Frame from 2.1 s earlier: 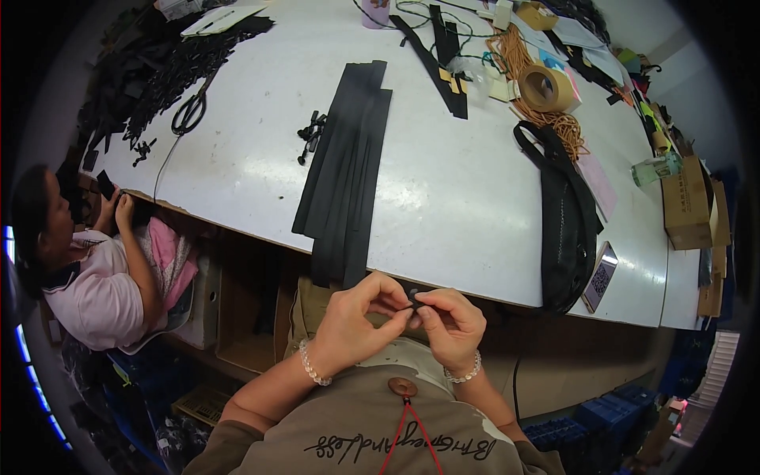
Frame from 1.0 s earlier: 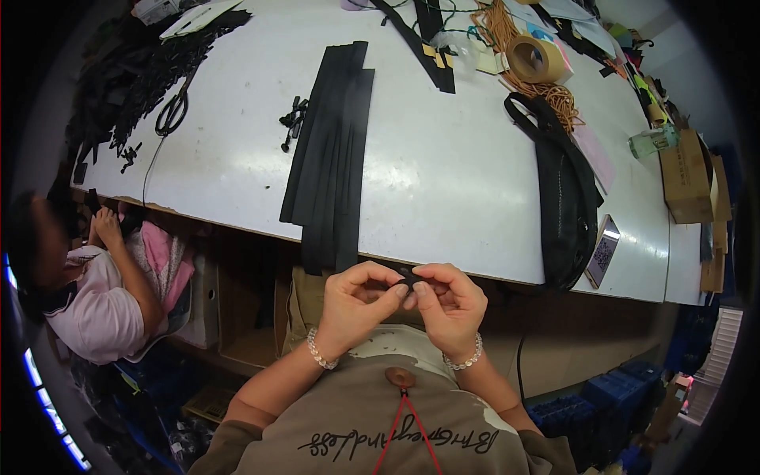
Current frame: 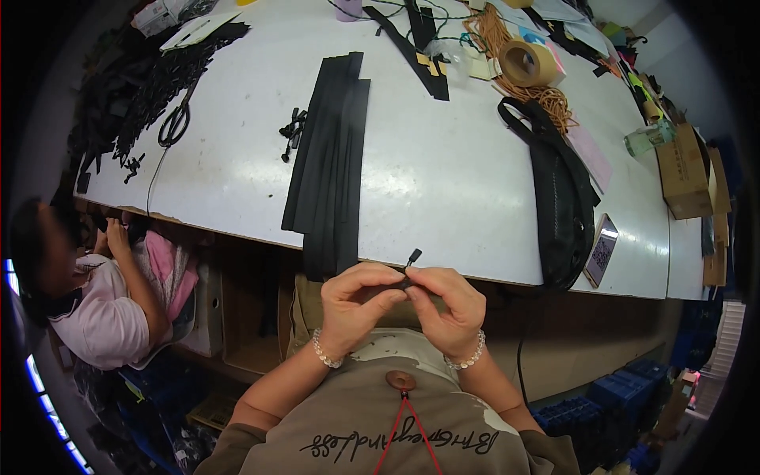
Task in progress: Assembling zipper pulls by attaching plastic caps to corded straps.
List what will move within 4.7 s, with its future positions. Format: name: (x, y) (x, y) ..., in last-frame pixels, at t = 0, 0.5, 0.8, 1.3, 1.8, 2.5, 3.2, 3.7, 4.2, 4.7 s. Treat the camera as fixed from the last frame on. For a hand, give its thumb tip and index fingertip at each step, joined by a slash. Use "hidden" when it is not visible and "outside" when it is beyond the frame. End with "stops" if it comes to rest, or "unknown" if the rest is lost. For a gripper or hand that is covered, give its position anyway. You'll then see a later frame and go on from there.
black zipper tape strip: (401, 281) (400, 285) (401, 286) (402, 301) (403, 305) (399, 302) (400, 307) (399, 311) (398, 295) (396, 286)
small black zipper slider with pull tab: (411, 261) (407, 275) (407, 274) hidden hidden hidden hidden hidden (404, 278) (401, 273)
left hand: (399, 292)/(397, 280) (395, 293)/(393, 281) (396, 286)/(399, 276) (396, 283)/(402, 275) (399, 287)/(401, 284) (396, 284)/(399, 278) (398, 289)/(398, 285) (398, 294)/(399, 291) (395, 288)/(398, 279) (399, 309)/(392, 299)
right hand: (415, 289)/(415, 277) (411, 294)/(414, 288) (411, 292)/(413, 289) (411, 290)/(414, 290) (409, 294)/(414, 295) (408, 284)/(408, 288) (404, 298)/(413, 305) (405, 300)/(410, 307) (413, 291)/(409, 294) (414, 300)/(414, 294)

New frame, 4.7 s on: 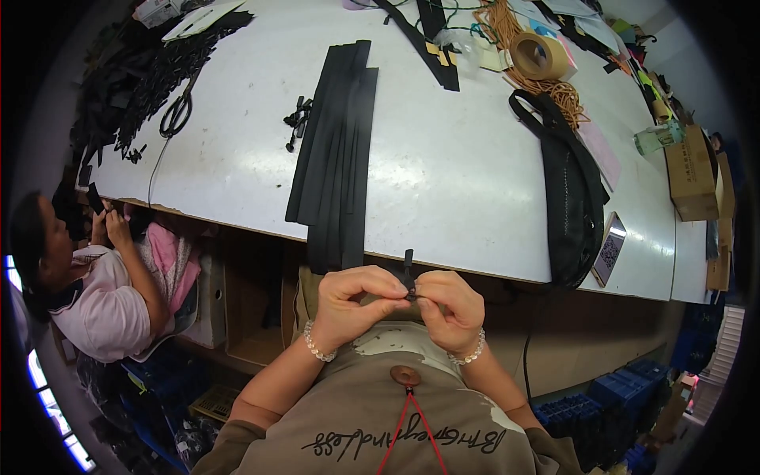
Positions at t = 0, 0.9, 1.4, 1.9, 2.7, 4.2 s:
black zipper tape strip: (403, 281) (408, 295) (404, 281) (410, 291) (410, 300) (413, 286)
small black zipper slider with pull tab: (408, 268) (400, 278) (409, 268) hidden hidden (417, 281)
left hand: (405, 305)/(399, 295) (403, 308)/(400, 294) (402, 307)/(411, 294) (402, 301)/(406, 289) (406, 291)/(407, 281) (411, 272)/(415, 272)
right hand: (421, 296)/(421, 291) (411, 307)/(420, 294) (417, 304)/(422, 295) (417, 301)/(415, 299) (418, 295)/(414, 297) (429, 273)/(425, 277)

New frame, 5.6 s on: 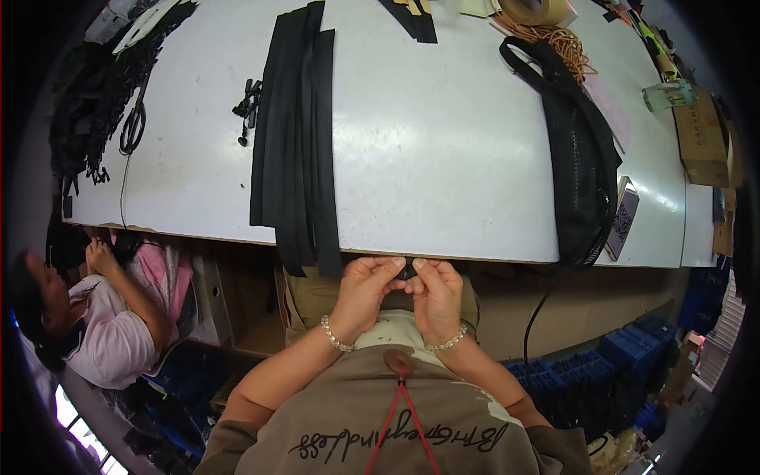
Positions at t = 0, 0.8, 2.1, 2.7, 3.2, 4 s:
left hand: (400, 261)/(407, 261) (398, 260)/(404, 261) (397, 287)/(398, 283) (396, 281)/(398, 277) (402, 263)/(405, 260) (405, 258)/(406, 259)
right hand: (420, 262)/(421, 262) (421, 261)/(419, 261) (417, 287)/(418, 278) (415, 284)/(418, 275) (418, 264)/(416, 266) (422, 260)/(420, 261)

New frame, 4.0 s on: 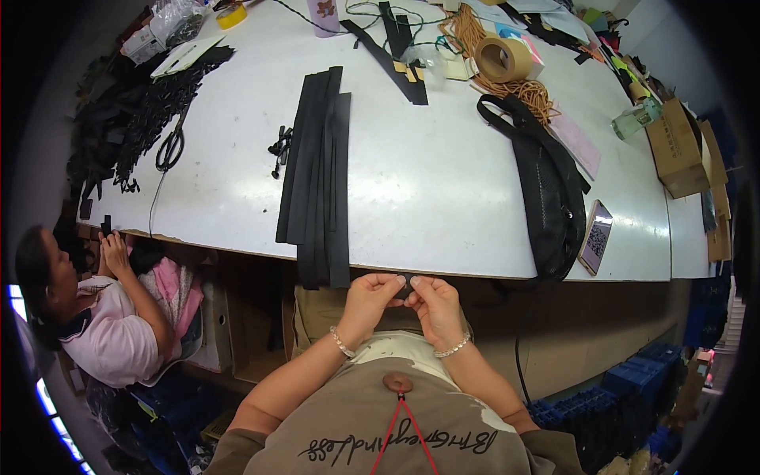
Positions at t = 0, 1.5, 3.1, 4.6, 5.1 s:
black zipper tape strip: (404, 291) (394, 247) (391, 270) (389, 269) (387, 275)
left hand: (402, 279)/(403, 282) (396, 224)/(398, 210) (384, 219)/(385, 232) (373, 214)/(374, 230) (378, 225)/(380, 238)
right hand: (417, 281)/(415, 283) (416, 215)/(403, 197) (386, 243)/(380, 236) (383, 238)/(377, 231) (388, 252)/(381, 246)

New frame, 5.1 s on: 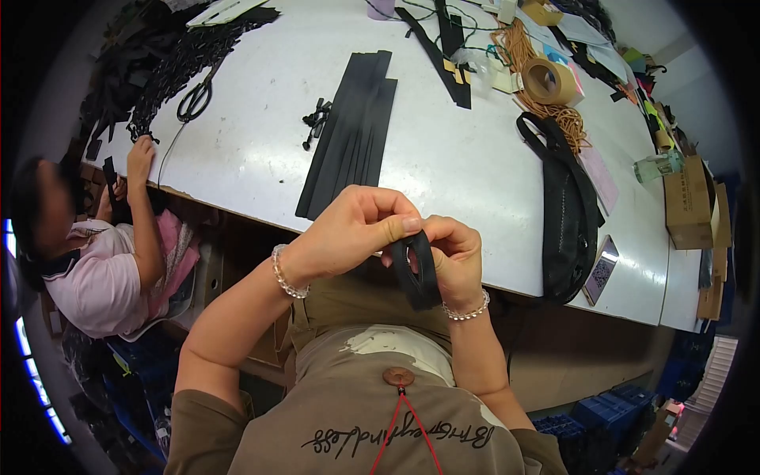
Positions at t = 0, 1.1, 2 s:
black zipper tape strip: (417, 271) (397, 242) (398, 248)
left hand: (418, 219)/(415, 232) (395, 226)/(405, 206) (403, 217)/(404, 206)
right hand: (423, 248)/(415, 241) (398, 254)/(395, 250) (404, 252)/(397, 251)

